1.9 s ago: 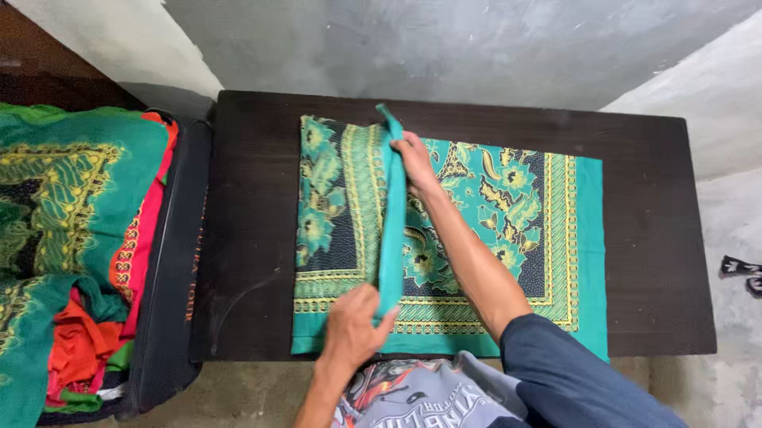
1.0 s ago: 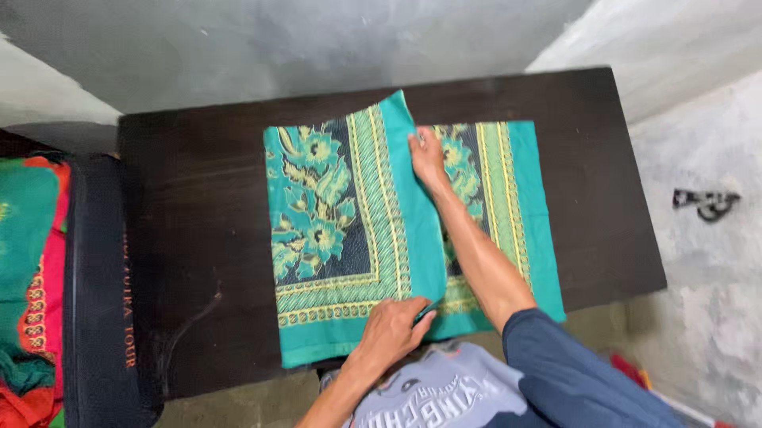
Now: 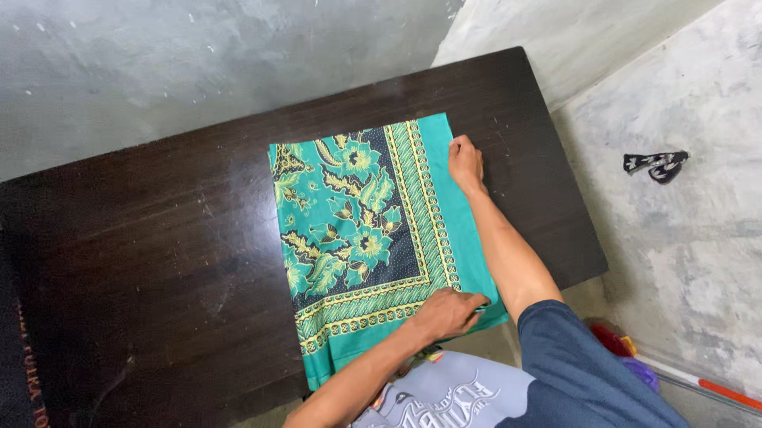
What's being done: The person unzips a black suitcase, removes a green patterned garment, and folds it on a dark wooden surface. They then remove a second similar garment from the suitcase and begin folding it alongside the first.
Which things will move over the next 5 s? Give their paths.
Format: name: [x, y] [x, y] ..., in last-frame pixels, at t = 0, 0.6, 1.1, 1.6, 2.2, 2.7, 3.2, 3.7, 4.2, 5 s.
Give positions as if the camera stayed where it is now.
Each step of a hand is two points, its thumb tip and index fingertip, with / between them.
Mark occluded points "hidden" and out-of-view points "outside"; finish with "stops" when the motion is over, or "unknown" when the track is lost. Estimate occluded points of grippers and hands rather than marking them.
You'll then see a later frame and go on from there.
teal floral batik cloth: [381, 244] [383, 236] [383, 239] [374, 239] [371, 232] [367, 231] [355, 222] [340, 207] [335, 215] [334, 224]
left hand: [479, 314]/[484, 300] [384, 234]/[389, 227] [296, 157]/[290, 134] [263, 162]/[251, 157] [237, 147]/[238, 140] [250, 145]/[244, 150] [236, 159]/[222, 152] [218, 150]/[213, 114] [285, 308]/[258, 284] [275, 348]/[260, 334]
right hand: [453, 141]/[455, 143] [430, 164]/[440, 147] [408, 188]/[420, 162] [407, 180]/[417, 155] [406, 174]/[417, 149] [433, 104]/[443, 93] [434, 99]/[438, 95] [423, 110]/[435, 99] [436, 257]/[467, 238] [461, 244]/[468, 247]

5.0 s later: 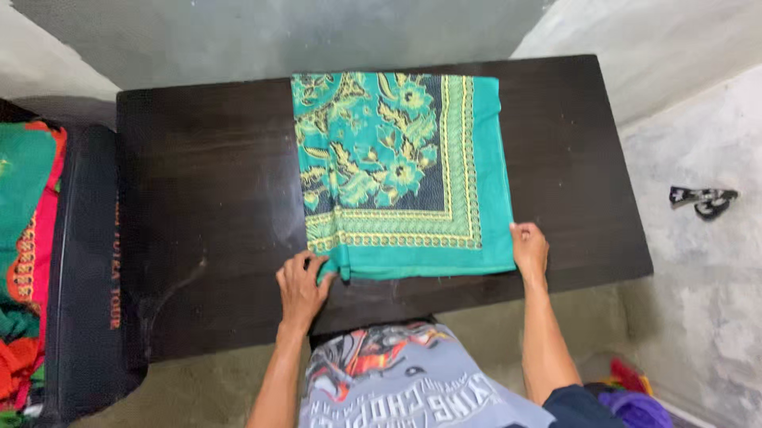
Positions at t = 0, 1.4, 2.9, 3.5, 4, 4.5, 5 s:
left hand: [331, 270]/[322, 254] [290, 274]/[290, 253] [293, 283]/[287, 253] [293, 283]/[286, 252] [298, 278]/[291, 254] [289, 287]/[296, 252] [307, 293]/[298, 260]
right hand: [511, 224]/[516, 230] [491, 239]/[499, 240] [510, 245]/[511, 247] [493, 251]/[509, 244] [530, 232]/[529, 227] [519, 250]/[513, 251] [524, 258]/[529, 259]

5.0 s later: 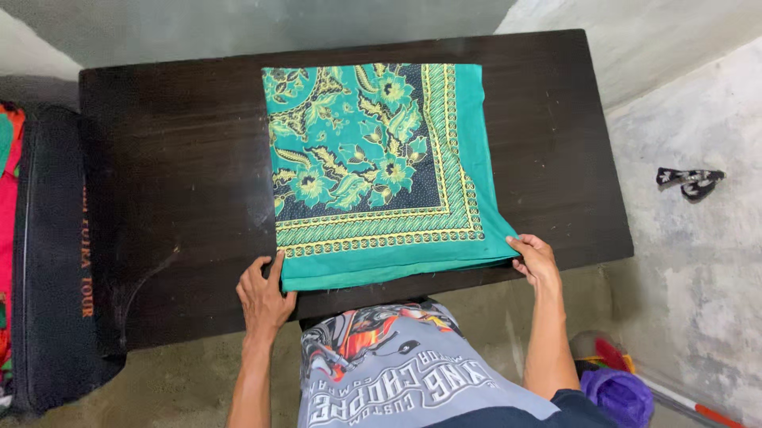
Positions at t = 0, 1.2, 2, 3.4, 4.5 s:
teal floral batik cloth: [381, 175] [386, 162] [387, 157] [339, 166] [339, 165]
left hand: [291, 285]/[280, 252] [336, 225]/[303, 203] [321, 164]/[294, 141] [287, 140]/[264, 112] [303, 95]/[276, 65]
right hand: [510, 240]/[515, 241] [445, 103]/[459, 80] [328, 100]/[331, 68] [365, 118]/[378, 93] [351, 81]/[361, 55]

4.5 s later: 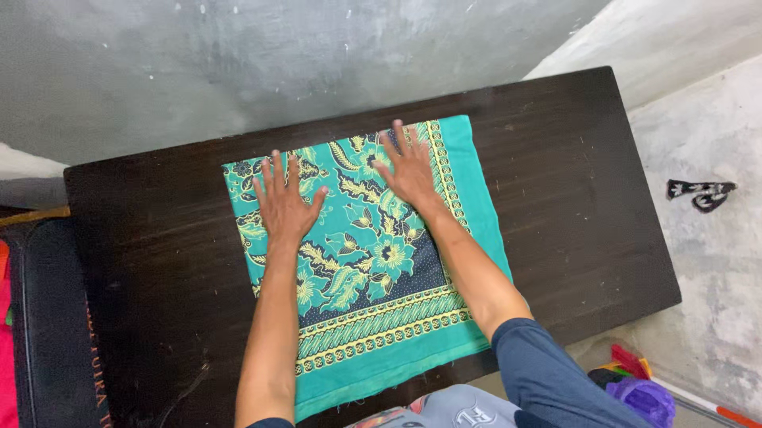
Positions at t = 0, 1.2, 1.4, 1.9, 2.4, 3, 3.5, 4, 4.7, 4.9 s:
teal floral batik cloth: [371, 259] [379, 264] [380, 270] [379, 270] [379, 276] [371, 267] [382, 275] [411, 251] [422, 255] [423, 256]
left hand: [326, 188]/[290, 156] [328, 307]/[295, 287] [353, 336]/[322, 310] [361, 341]/[331, 314] [292, 371]/[258, 366] [274, 370]/[258, 356] [373, 364]/[364, 331] [475, 335]/[464, 304] [469, 308]/[466, 294] [404, 252]/[395, 225]
right hand: [375, 162]/[383, 131] [447, 282]/[463, 253] [442, 302]/[461, 267] [424, 327]/[439, 290] [379, 286]/[386, 265] [238, 243]/[240, 220] [312, 206]/[317, 194] [419, 162]/[413, 137] [445, 156]/[460, 129] [415, 178]/[424, 145]

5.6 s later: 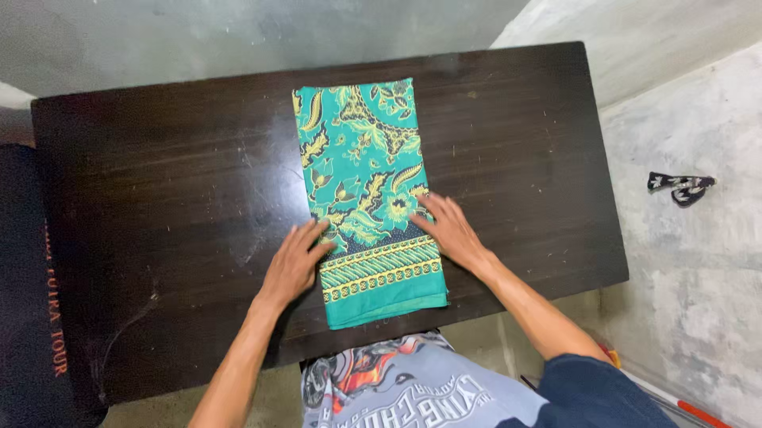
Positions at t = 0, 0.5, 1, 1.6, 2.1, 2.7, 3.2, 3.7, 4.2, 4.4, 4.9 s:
teal floral batik cloth: [369, 202] [365, 198] [367, 196] [366, 197] [370, 166] [362, 171] [362, 171] [388, 155] [446, 129] [475, 119] [519, 109]
left hand: [311, 258]/[331, 243] [320, 260]/[324, 246] [325, 218]/[313, 219] [336, 207]/[328, 197] [317, 150]/[311, 144] [336, 177]/[318, 152] [351, 194]/[325, 167] [382, 182]/[359, 153] [452, 148]/[431, 120] [485, 137]/[464, 110] [539, 125]/[515, 96]
right hand: [438, 231]/[412, 213] [427, 246]/[418, 236] [409, 225]/[404, 202] [403, 189]/[407, 184] [420, 148]/[426, 146] [388, 169]/[400, 143] [367, 199]/[378, 164] [389, 182]/[401, 148] [464, 142]/[472, 114] [494, 130]/[503, 103] [541, 118]/[552, 93]

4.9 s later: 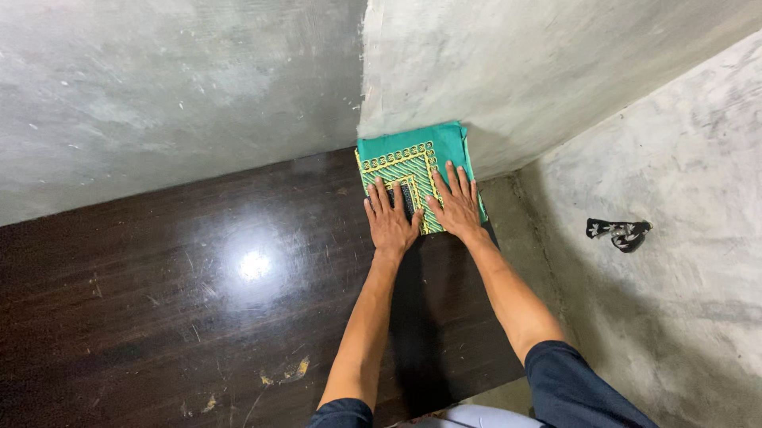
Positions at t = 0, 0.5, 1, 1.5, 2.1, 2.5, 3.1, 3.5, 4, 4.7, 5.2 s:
teal floral batik cloth: [419, 181] [428, 176] [430, 143] stops
left hand: [421, 209]/[393, 182] [397, 223]/[375, 196] [274, 287]/[249, 258] [149, 338]/[119, 308] outside outside outside outside outside outside outside
right hand: [428, 198]/[435, 170] [396, 209]/[404, 182] [278, 273]/[287, 243] [153, 326]/[159, 295] outside outside outside outside outside [196, 212]/[186, 211] [300, 204]/[288, 201]

